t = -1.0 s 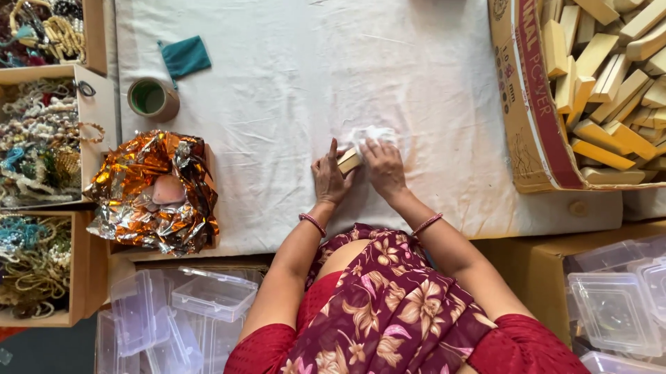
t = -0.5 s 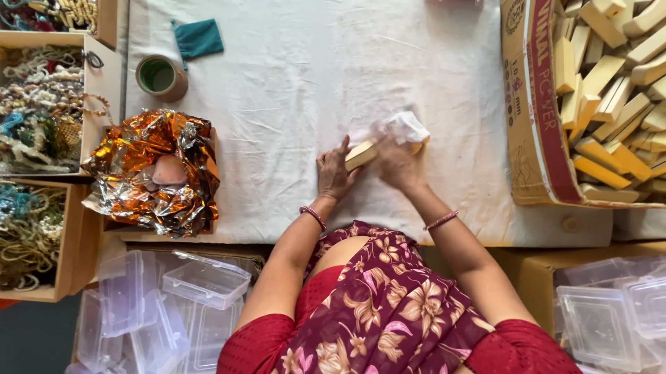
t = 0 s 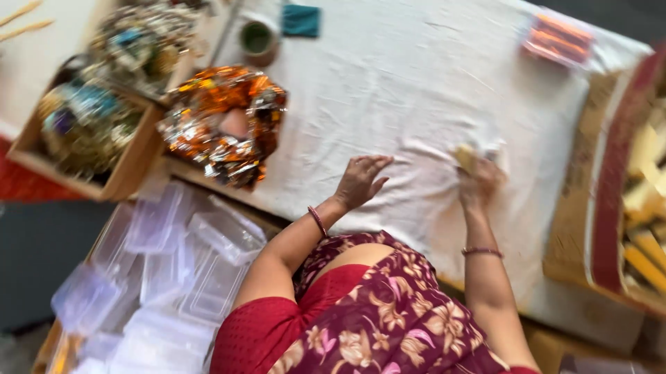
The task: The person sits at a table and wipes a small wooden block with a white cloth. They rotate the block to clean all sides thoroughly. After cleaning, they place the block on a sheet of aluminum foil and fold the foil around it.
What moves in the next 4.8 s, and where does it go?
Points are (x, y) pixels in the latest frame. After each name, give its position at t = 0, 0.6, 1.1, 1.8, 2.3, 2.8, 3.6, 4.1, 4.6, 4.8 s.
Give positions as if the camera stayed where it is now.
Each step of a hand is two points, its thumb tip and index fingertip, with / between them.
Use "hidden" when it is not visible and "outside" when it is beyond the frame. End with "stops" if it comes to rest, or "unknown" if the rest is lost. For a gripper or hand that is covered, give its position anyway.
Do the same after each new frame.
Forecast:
small wooden block: (465, 159) (438, 170) (438, 170) (438, 170) (438, 170) (438, 170) (438, 170) (439, 173) (442, 174) (422, 160)
silver and orange foil sheet: hidden hidden hidden (231, 134) (275, 149) (357, 169) (395, 159) (390, 157) stops
left hand: (387, 178)/(388, 154) (204, 135)/(196, 128) (212, 145)/(188, 131) (213, 142)/(190, 138) (220, 139)/(202, 130) (370, 204)/(378, 175) (369, 158)/(353, 133) (389, 198)/(392, 164) (368, 181)/(392, 162) (386, 185)/(399, 170)
right hand: (454, 169)/(469, 151) (343, 161)/(342, 151) (233, 168)/(208, 159) (261, 157)/(255, 156) (324, 170)/(316, 170) (407, 186)/(406, 180) (414, 191)/(425, 183) (437, 178)/(468, 160) (442, 184)/(458, 167) (421, 174)/(432, 160)

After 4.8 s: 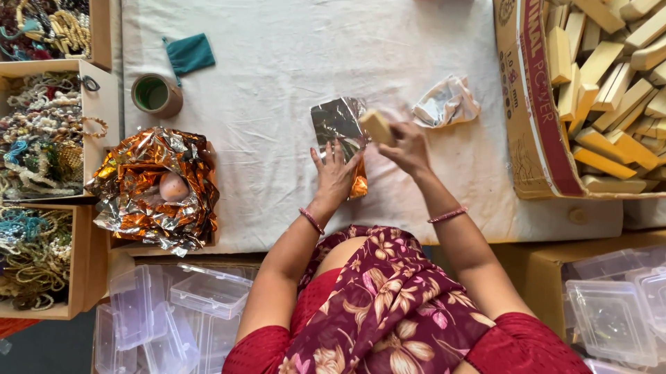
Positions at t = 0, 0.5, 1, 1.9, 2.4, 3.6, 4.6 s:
small wooden block: (378, 129) (368, 141) (363, 164) (368, 167) (366, 165) (357, 163) (359, 159)
silver and orange foil sheet: (340, 141) (354, 132) (351, 138) (351, 138) (352, 136) (350, 136) (344, 130)
left hand: (351, 169)/(357, 149) (367, 180)/(349, 143) (359, 180)/(352, 151) (349, 182)/(356, 164) (355, 185)/(355, 163) (349, 160)/(347, 157) (348, 164)/(352, 150)
right hand: (377, 148)/(384, 128) (367, 148)/(369, 143) (368, 176)/(359, 153) (382, 186)/(378, 173) (378, 173)/(382, 170) (370, 169)/(361, 163) (368, 162)/(367, 151)

